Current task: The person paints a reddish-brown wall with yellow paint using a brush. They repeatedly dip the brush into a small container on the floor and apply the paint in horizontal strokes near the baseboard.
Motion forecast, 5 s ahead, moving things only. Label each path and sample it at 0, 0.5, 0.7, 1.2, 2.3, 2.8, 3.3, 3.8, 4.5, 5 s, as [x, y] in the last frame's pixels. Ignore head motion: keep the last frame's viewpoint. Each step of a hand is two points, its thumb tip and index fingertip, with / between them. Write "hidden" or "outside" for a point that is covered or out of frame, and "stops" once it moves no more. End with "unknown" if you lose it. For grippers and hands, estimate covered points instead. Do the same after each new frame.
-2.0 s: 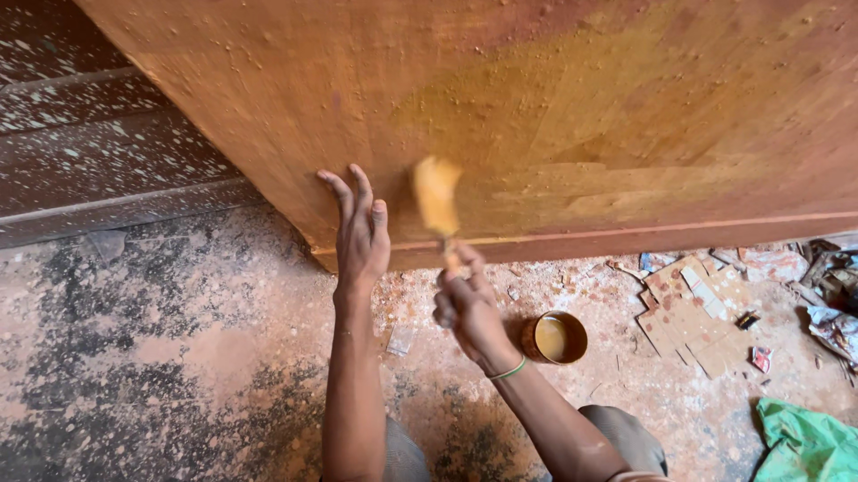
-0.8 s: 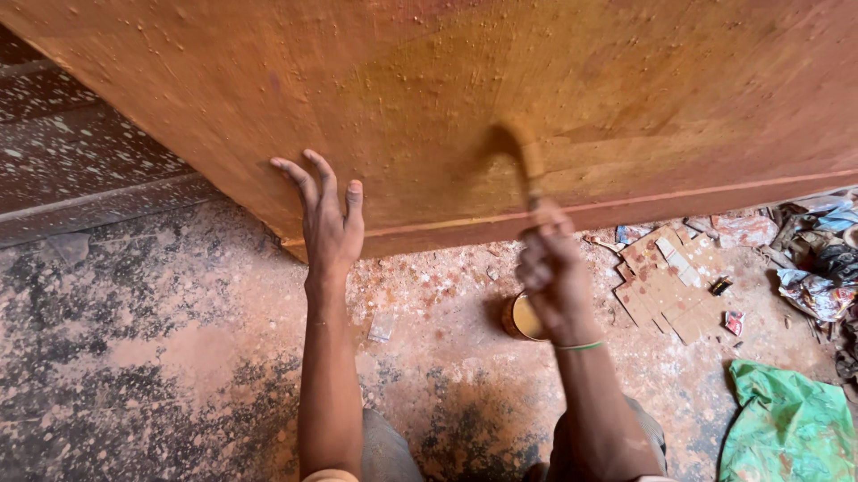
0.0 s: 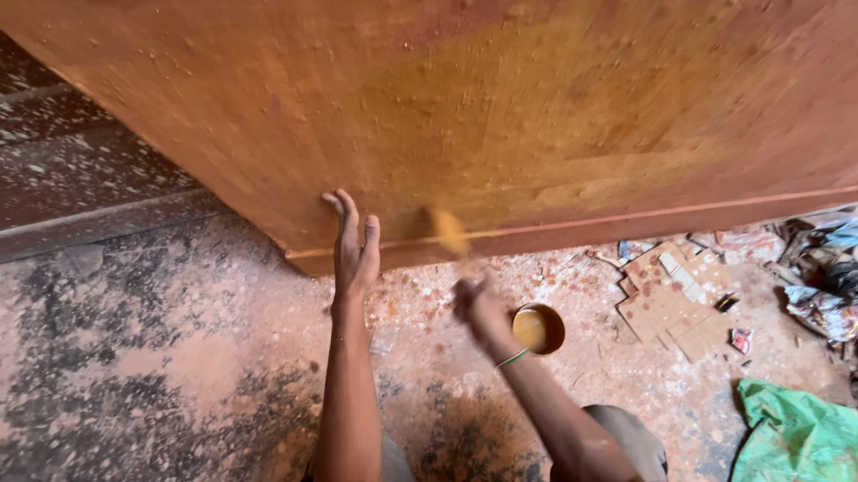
flat paintbrush coated in yellow paint: [454, 240] [628, 183] [541, 202] [515, 187] [529, 165] [544, 177] [521, 176] [623, 162] [505, 162] [527, 83]
left hand: [372, 216]/[338, 189] [370, 215]/[339, 191] [377, 219]/[343, 189] [375, 219]/[338, 190] [379, 223]/[342, 193] [382, 222]/[339, 192] [379, 221]/[334, 192] [359, 227]/[322, 190] [302, 49]/outside [300, 47]/outside
right hand: [465, 270]/[466, 259] [585, 233]/[605, 217] [511, 242]/[521, 233] [520, 229]/[510, 213] [534, 230]/[526, 203] [526, 220]/[525, 221] [529, 230]/[522, 214] [613, 221]/[616, 193] [518, 217]/[512, 201] [507, 145]/[502, 167]

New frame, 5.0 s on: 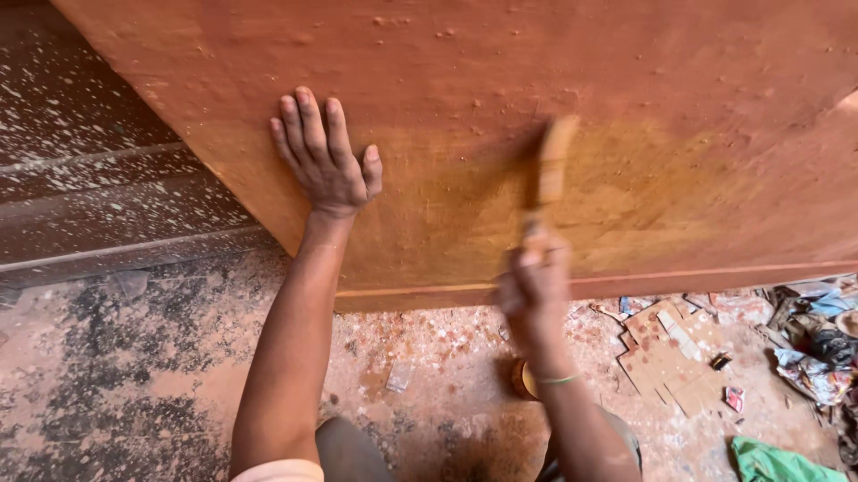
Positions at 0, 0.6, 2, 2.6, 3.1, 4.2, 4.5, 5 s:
flat paintbrush coated in yellow paint: [546, 187] [630, 188] [495, 227] [466, 226] [417, 240] [409, 222] [429, 304] [522, 180]
left hand: [366, 146]/[329, 99] [353, 148]/[319, 101] [348, 148]/[314, 103] stops
right hand: [529, 233]/[524, 249] [656, 258]/[638, 219] [489, 278]/[493, 260] [483, 286]/[472, 257] [426, 302]/[416, 266] [419, 288]/[409, 252] [436, 336]/[427, 321] [543, 286]/[542, 234]

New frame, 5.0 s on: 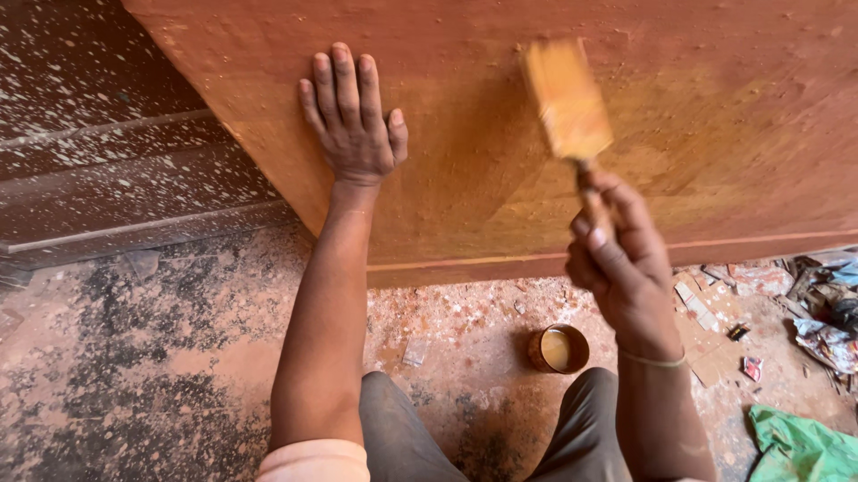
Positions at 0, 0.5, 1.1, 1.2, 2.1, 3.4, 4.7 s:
flat paintbrush coated in yellow paint: [576, 131] [506, 247] [558, 179] [592, 146] [510, 237] [483, 155] [537, 131]
left hand: [391, 109]/[363, 60] [392, 109]/[363, 58] [391, 107]/[362, 55] [392, 106]/[363, 54] [393, 118]/[366, 72] [397, 127]/[375, 84] [393, 126]/[373, 83]
right hand: [594, 237]/[595, 186] [510, 299]/[509, 277] [569, 260]/[564, 222] [586, 247]/[590, 203] [517, 288]/[513, 265] [505, 251]/[497, 201] [533, 242]/[542, 187]

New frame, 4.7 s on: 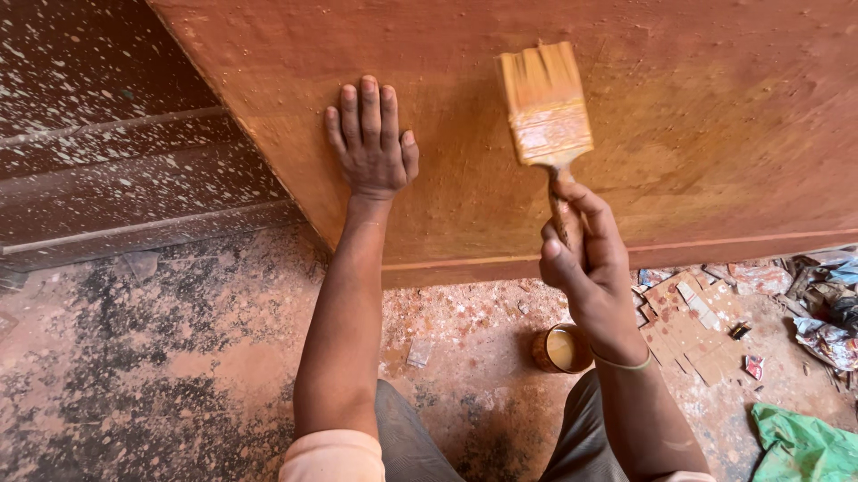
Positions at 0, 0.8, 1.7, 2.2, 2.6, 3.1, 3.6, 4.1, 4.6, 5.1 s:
flat paintbrush coated in yellow paint: [552, 137] [560, 220] [562, 258] [718, 186] [489, 223] [575, 224] [514, 241] [565, 231] [505, 212] [663, 171]
right hand: [549, 247]/[557, 193] [564, 270]/[558, 248] [563, 295]/[560, 281] [689, 247]/[702, 229] [492, 267]/[490, 270] [584, 261]/[576, 260] [514, 275]/[509, 281] [577, 265]/[568, 261] [512, 257]/[505, 249] [650, 231]/[643, 210]

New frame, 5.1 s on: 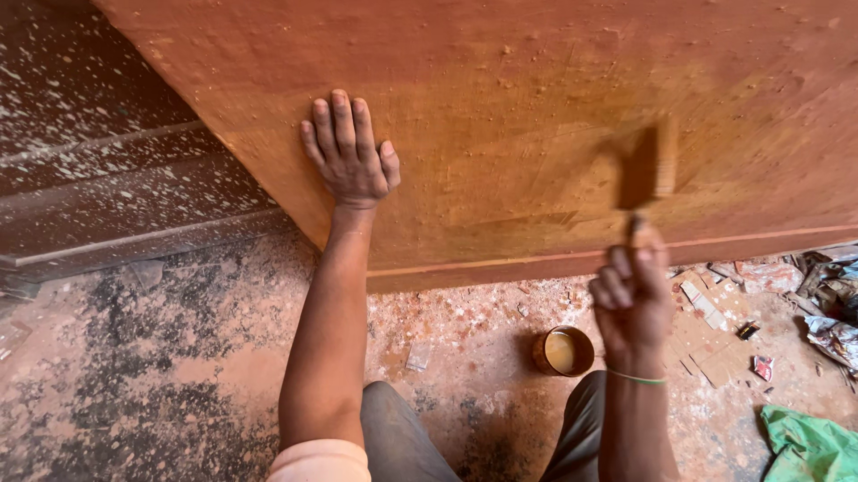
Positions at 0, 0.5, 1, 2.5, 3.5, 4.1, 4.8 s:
flat paintbrush coated in yellow paint: [645, 183] [473, 186] [612, 161] [416, 215] [279, 225] [481, 208] [364, 226]
left hand: [381, 143]/[356, 101] [381, 142]/[357, 99] [377, 140]/[352, 97] [437, 259]/[412, 222] [308, 260]/[293, 232] [462, 250]/[471, 230] [395, 255]/[381, 235]
right hand: [633, 245]/[626, 223] [481, 260]/[475, 230] [629, 239]/[616, 196] [586, 95]/[621, 32] [584, 88]/[620, 26] stops

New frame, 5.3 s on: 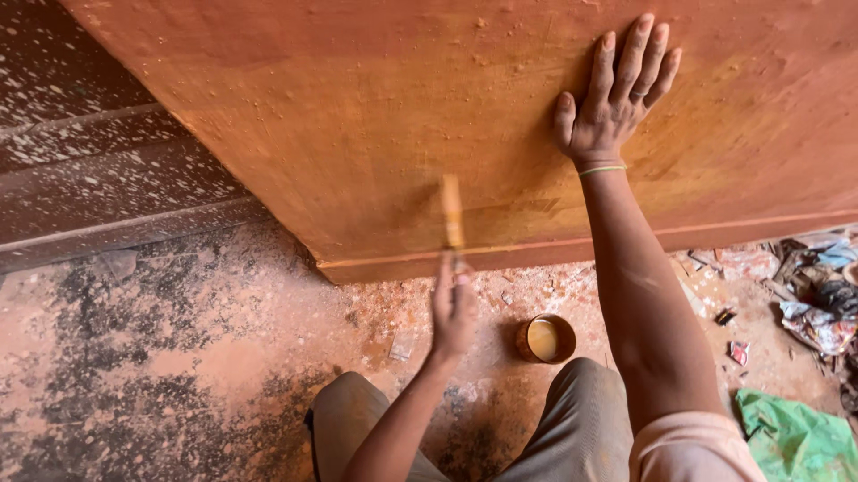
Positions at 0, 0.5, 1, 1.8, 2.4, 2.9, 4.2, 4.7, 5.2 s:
flat paintbrush coated in yellow paint: [453, 229] [460, 226] [391, 241] [466, 234] [330, 251] [451, 213] [249, 223] [464, 188] [267, 218]
left hand: [465, 271]/[466, 247] [472, 262]/[456, 240] [408, 274]/[393, 252] [466, 271]/[463, 252] [357, 275]/[345, 258] [456, 258]/[456, 231] [285, 255]/[265, 235] [447, 246]/[451, 214] [306, 253]/[288, 231]

